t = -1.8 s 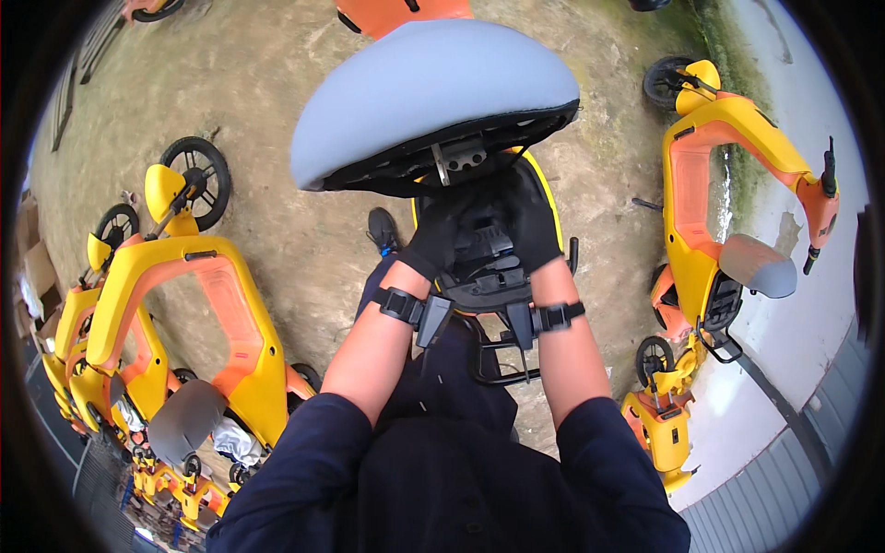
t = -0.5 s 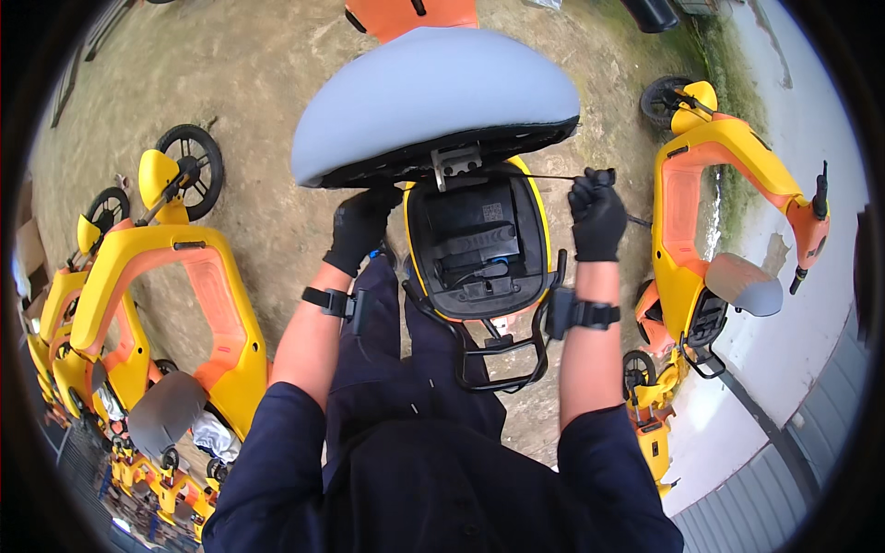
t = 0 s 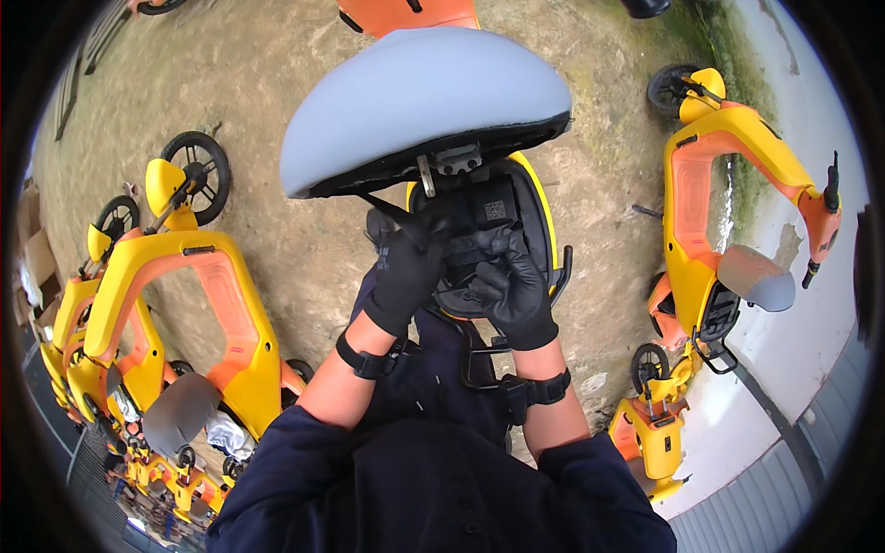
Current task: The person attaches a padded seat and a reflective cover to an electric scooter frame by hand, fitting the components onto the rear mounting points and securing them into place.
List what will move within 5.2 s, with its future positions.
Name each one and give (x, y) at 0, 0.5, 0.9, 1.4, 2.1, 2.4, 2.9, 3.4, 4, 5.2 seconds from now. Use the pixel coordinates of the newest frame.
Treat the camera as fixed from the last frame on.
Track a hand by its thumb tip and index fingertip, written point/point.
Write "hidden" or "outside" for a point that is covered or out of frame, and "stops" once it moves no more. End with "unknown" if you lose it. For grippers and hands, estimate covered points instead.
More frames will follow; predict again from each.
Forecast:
black seat cover strap: (391, 210) (385, 208) (382, 205) (377, 208) (379, 208) (381, 207) (390, 198) (394, 196) (404, 199) (374, 202)
left hand: (442, 234)/(443, 208) (435, 214)/(448, 230) (425, 211)/(435, 234) (425, 204)/(429, 240) (430, 212)/(437, 243) (425, 216)/(441, 238) (460, 208)/(466, 219) (454, 204)/(459, 228) (447, 205)/(459, 227) (410, 235)/(402, 209)
right hand: (519, 240)/(502, 244) (451, 211)/(449, 200) (455, 231)/(449, 211) (458, 221)/(455, 193) (452, 221)/(445, 210) (452, 235)/(445, 220) (468, 225)/(464, 217) (467, 233)/(467, 208) (481, 214)/(473, 200) (484, 204)/(486, 175)

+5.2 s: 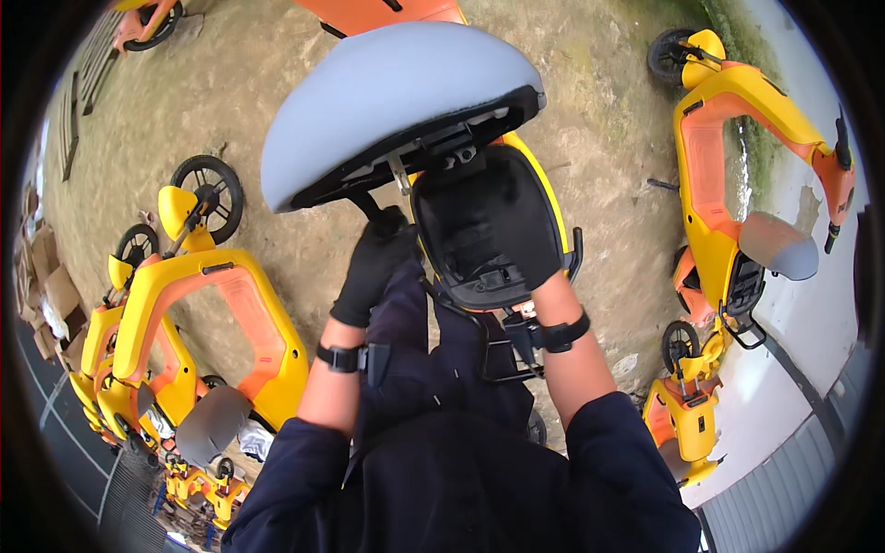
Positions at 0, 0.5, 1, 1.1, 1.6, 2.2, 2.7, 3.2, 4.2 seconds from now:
padded scooter seat with grey cover: (401, 111) (399, 104) (400, 107) (395, 110) (397, 119) (404, 134) (413, 174) (401, 132) (394, 113)
left hand: (414, 233)/(405, 208) (514, 132)/(509, 108) (510, 151)/(519, 149) (501, 159)/(506, 148) (500, 166)/(513, 138) (512, 161)/(520, 146) (528, 210)/(519, 161) (494, 183)/(495, 161) (504, 158)/(503, 153)
right hand: (482, 195)/(482, 165) (529, 124)/(534, 122) (530, 117)/(534, 122) (529, 120)/(531, 126) (525, 124)/(533, 130) (536, 147)/(545, 126) (516, 161)/(526, 89) (503, 120)/(496, 65) (506, 116)/(498, 64)

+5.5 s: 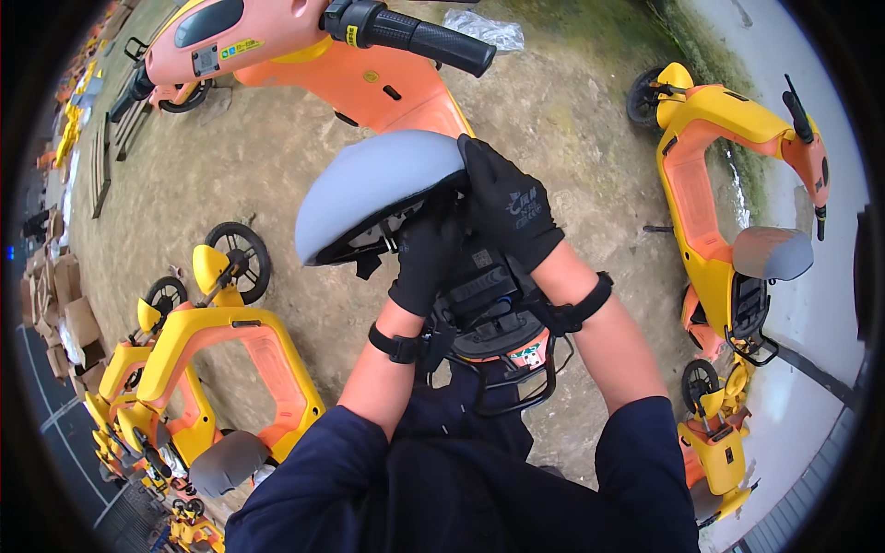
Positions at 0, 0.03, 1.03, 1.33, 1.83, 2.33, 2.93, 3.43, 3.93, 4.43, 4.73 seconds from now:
padded scooter seat with grey cover: (380, 191) (379, 190) (394, 198) (395, 192) (406, 193) (402, 200) (398, 196) (412, 206) (401, 196) (410, 206) (405, 201)
black seat cover strap: (366, 264) (366, 264) (366, 264) (366, 264) (369, 279) (434, 247) (420, 234) hidden hidden hidden hidden
left hand: (458, 213)/(458, 193) (458, 212)/(457, 193) (413, 309)/(421, 297) (377, 281)/(356, 281) (396, 292)/(408, 284) (441, 248)/(448, 243) (434, 236)/(436, 216) (430, 250)/(436, 220) (432, 242)/(430, 216) (435, 255)/(441, 234) (435, 241)/(439, 222)
right hand: (478, 188)/(468, 143) (478, 187)/(467, 144) (504, 185)/(520, 146) (495, 218)/(493, 206) (496, 233)/(490, 230) (420, 259)/(422, 238) (521, 251)/(509, 242) (447, 227)/(444, 212) (434, 241)/(439, 224) (437, 233)/(425, 219) (453, 244)/(442, 236)

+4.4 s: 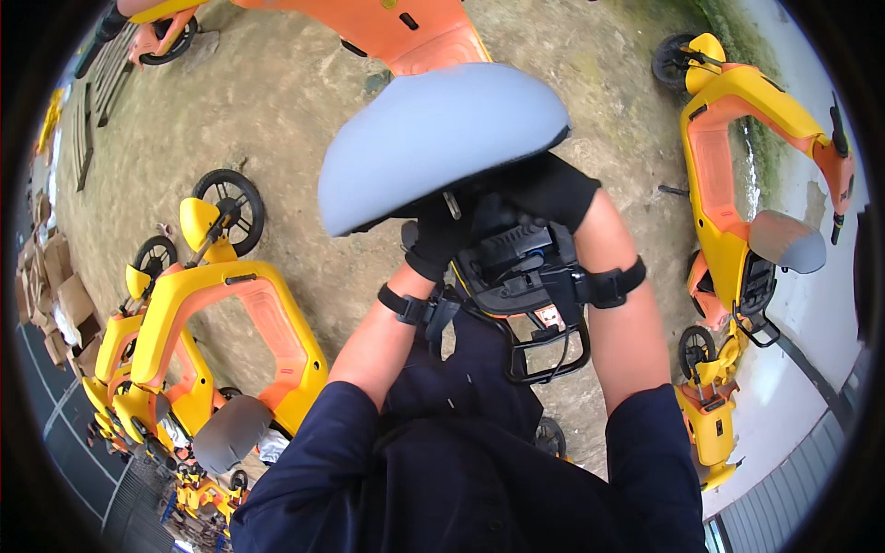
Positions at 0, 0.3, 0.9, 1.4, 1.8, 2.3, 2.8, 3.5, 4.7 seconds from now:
padded scooter seat with grey cover: (441, 144) (437, 138) (441, 148) (430, 139) (416, 139) (416, 130) (420, 132) (433, 130) (447, 205)
left hand: (463, 201)/(470, 177) (468, 185)/(472, 163) (465, 197)/(466, 172) (462, 206)/(466, 180) (426, 193)/(440, 173) (434, 195)/(441, 172) (452, 208)/(463, 165) (444, 199)/(450, 165) (447, 203)/(454, 167)
right hand: (480, 177)/(465, 160) (497, 192)/(482, 181) (470, 184)/(465, 138) (559, 175)/(545, 174) (679, 202)/(669, 191) (470, 185)/(463, 171) (466, 168)/(466, 150) (466, 173)/(454, 156) (495, 257)/(482, 255)

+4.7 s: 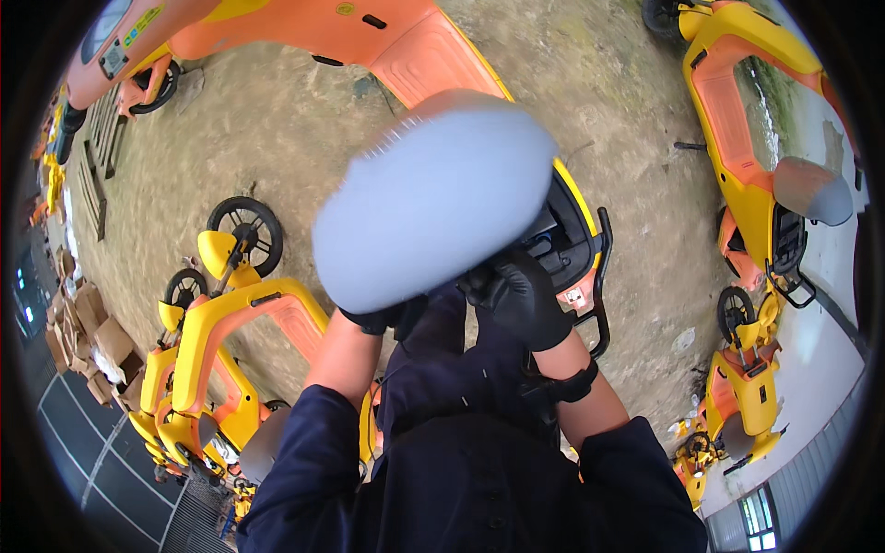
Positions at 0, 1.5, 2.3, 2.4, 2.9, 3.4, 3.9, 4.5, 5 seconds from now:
padded scooter seat with grey cover: (434, 205) (387, 140) (390, 141) (390, 141) (392, 133) (403, 134) (393, 126) stops
black seat cover strap: hidden hidden (520, 110) (519, 114) (515, 118) (511, 133) (518, 140) (404, 230) (406, 226)
left hand: (434, 203)/(438, 164) (374, 139)/(428, 126) (409, 226)/(404, 220) (425, 225)/(415, 228) (444, 238)/(446, 223) (401, 214)/(409, 193) (384, 218)/(395, 197) (410, 198)/(414, 199) (391, 195)/(389, 225)
right hand: (492, 251)/(479, 251) (485, 200)/(475, 185) (588, 103)/(582, 96) (589, 108)/(582, 99) (568, 106)/(552, 103) (557, 139)/(542, 129) (609, 135)/(602, 138) (432, 235)/(415, 246) (417, 204)/(408, 207)

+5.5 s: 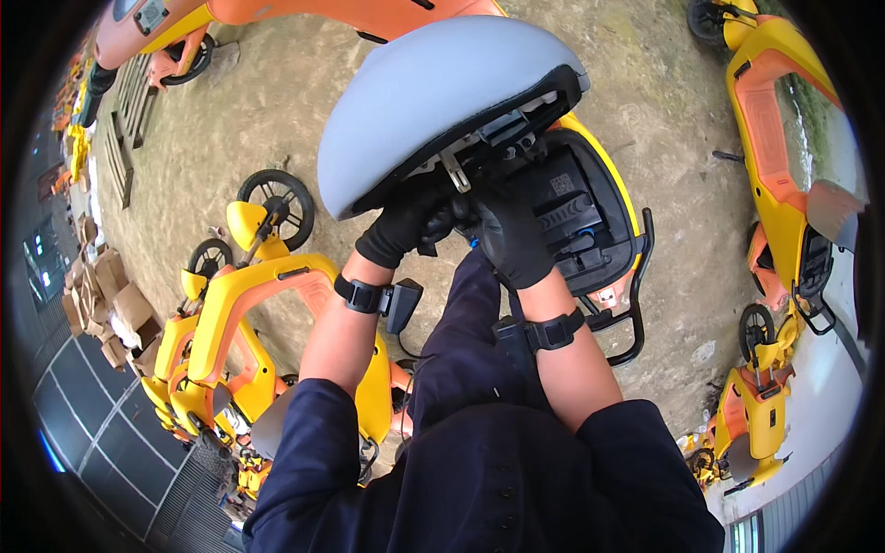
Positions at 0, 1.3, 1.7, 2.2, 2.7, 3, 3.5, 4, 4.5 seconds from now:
right hand: (469, 201)/(460, 192) (516, 192)/(504, 179) (501, 177)/(494, 179) (472, 188)/(462, 190) (491, 185)/(485, 161) (490, 181)/(480, 168) (474, 186)/(468, 169) (472, 193)/(462, 202) (482, 187)/(473, 195)

